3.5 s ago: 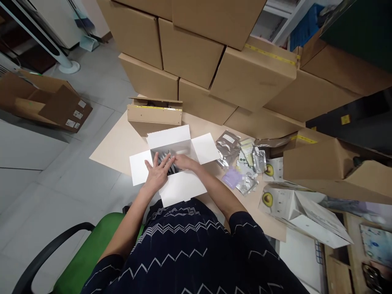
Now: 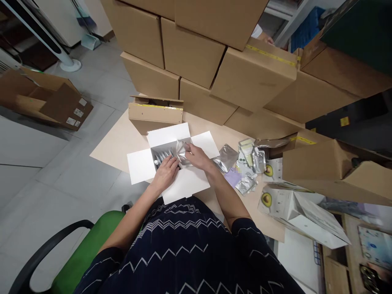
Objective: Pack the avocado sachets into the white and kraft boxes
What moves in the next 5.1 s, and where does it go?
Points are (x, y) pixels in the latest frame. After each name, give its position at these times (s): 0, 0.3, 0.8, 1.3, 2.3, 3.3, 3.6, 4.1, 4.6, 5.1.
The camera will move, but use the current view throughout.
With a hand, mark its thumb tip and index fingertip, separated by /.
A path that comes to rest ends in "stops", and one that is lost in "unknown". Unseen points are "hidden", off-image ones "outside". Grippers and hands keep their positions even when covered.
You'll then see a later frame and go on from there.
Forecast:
silver foil sachet: (227, 156) (227, 156) (227, 156) (225, 157) (182, 153) hidden hidden hidden hidden hidden
silver foil sachet: hidden hidden hidden hidden (226, 159) (236, 158) (249, 152) (187, 148) (186, 151) hidden
left hand: (177, 167)/(180, 160) (177, 168)/(179, 158) (177, 167)/(182, 160) (177, 168)/(182, 161) (177, 168)/(184, 154) (180, 168)/(187, 162) (180, 167)/(186, 162) (181, 166)/(185, 162) (182, 164)/(186, 151) (182, 165)/(189, 158)
right hand: (187, 153)/(183, 151) (180, 159)/(180, 157) (191, 156)/(188, 156) (220, 163)/(222, 156) (178, 160)/(179, 158) (236, 160)/(233, 160) (259, 160)/(258, 164) (188, 152)/(187, 152) (184, 157)/(182, 159) (238, 149)/(245, 144)

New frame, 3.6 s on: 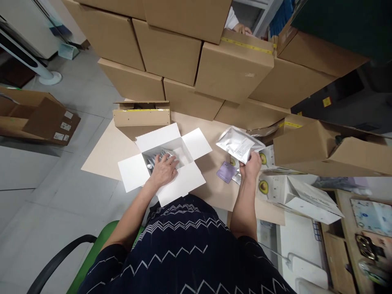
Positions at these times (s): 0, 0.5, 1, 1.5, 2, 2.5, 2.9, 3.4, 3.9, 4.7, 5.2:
silver foil sachet: (239, 144) (177, 149) (177, 152) hidden hidden hidden hidden hidden hidden hidden hidden
silver foil sachet: hidden (240, 144) (240, 144) (238, 140) (236, 146) (198, 141) (179, 153) (182, 155) hidden hidden hidden
silver foil sachet: (263, 132) (263, 132) (263, 132) (263, 132) (263, 132) (263, 132) (263, 132) (263, 132) (264, 128) (182, 150) (184, 150)
left hand: (174, 169)/(180, 163) (174, 168)/(179, 162) (176, 166)/(178, 152) (176, 166)/(182, 158) (176, 166)/(181, 161) (177, 165)/(180, 161) (174, 163)/(178, 152) (175, 162)/(179, 156) (175, 162)/(179, 156) (177, 162)/(180, 157) (177, 162)/(183, 154)
right hand: (249, 151)/(249, 155) (180, 152)/(179, 153) (177, 158)/(175, 160) (230, 142)/(236, 136) (233, 149)/(232, 146) (205, 147)/(203, 148) (179, 163)/(176, 158) (231, 130)/(232, 130) (262, 127)/(261, 123) (183, 165)/(181, 154) (204, 148)/(199, 149)

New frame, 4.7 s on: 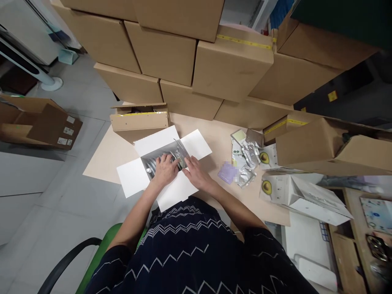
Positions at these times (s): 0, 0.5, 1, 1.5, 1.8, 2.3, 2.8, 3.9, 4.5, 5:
white Super Meal box: (165, 164) (165, 164) (165, 164) (165, 164) (165, 164) (165, 164) (165, 164) (166, 164) (165, 156) (165, 156)
silver foil sachet: (254, 137) (254, 137) (255, 138) (256, 139) (236, 130) (182, 154) hidden hidden hidden hidden
left hand: (176, 165)/(179, 160) (177, 165)/(182, 156) (176, 165)/(180, 156) (176, 165)/(181, 157) (176, 165)/(180, 158) (176, 165)/(180, 158) (174, 166)/(176, 159) (149, 196)/(141, 184) (154, 182)/(156, 176) (155, 167)/(135, 149)
right hand: (183, 169)/(180, 157) (203, 151)/(198, 151) unknown

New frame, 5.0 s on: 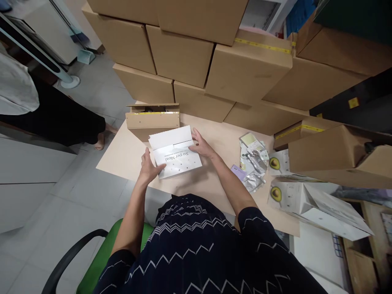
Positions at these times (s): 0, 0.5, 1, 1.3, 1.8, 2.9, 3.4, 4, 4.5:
white Super Meal box: (175, 155) (175, 159) (177, 160) (194, 158) (202, 132) (161, 113) (161, 119) stops
kraft box with yellow tape: (153, 120) (153, 120) (153, 120) (154, 121) (142, 141) (153, 161) (154, 164) (155, 165) (157, 162)
left hand: (165, 165)/(147, 147) (164, 165)/(163, 159) (159, 143)/(159, 137) (157, 124)/(156, 114) (137, 156)/(143, 155) (147, 185)/(155, 172) (149, 184)/(157, 174) (148, 184)/(156, 175) (150, 180)/(158, 171)
right hand: (190, 148)/(191, 130) (189, 171)/(188, 152) (189, 176)/(180, 155) (200, 177)/(200, 155) (200, 144)/(208, 128) (161, 127)/(164, 109) (163, 133)/(168, 115) stops

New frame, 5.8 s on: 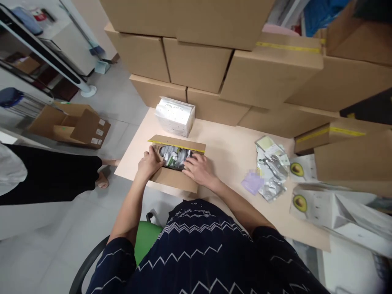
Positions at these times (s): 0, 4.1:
kraft box with yellow tape: (175, 162) (159, 165)
white avocado-print box: (340, 214) (337, 225)
bunch of avocado sachets: (175, 157) (253, 167)
left hand: (164, 161)/(151, 147) (294, 218)/(288, 190)
right hand: (186, 165)/(183, 162) (384, 267)/(354, 242)

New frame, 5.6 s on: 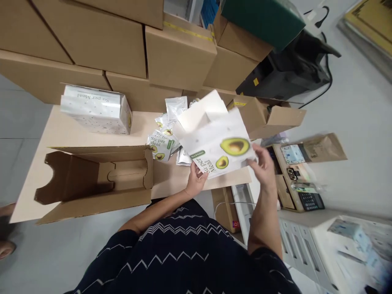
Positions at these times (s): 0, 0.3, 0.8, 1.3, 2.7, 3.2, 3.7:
white avocado-print box: (216, 140) (240, 156) (248, 165) stops
open kraft box: (268, 117) (268, 117) (268, 117) (268, 117) (289, 65) (288, 84) (278, 86)
left hand: (208, 170)/(197, 156) (219, 179)/(222, 169) (243, 142)/(239, 128) (260, 135)/(247, 116) (252, 122)/(242, 112) (251, 109)/(248, 97) unknown
right hand: (247, 160)/(249, 148) (251, 175)/(254, 173) (274, 146)/(279, 141) (280, 126)/(279, 123) (344, 95)/(345, 84) (283, 116)/(284, 112) (259, 128)/(256, 129)

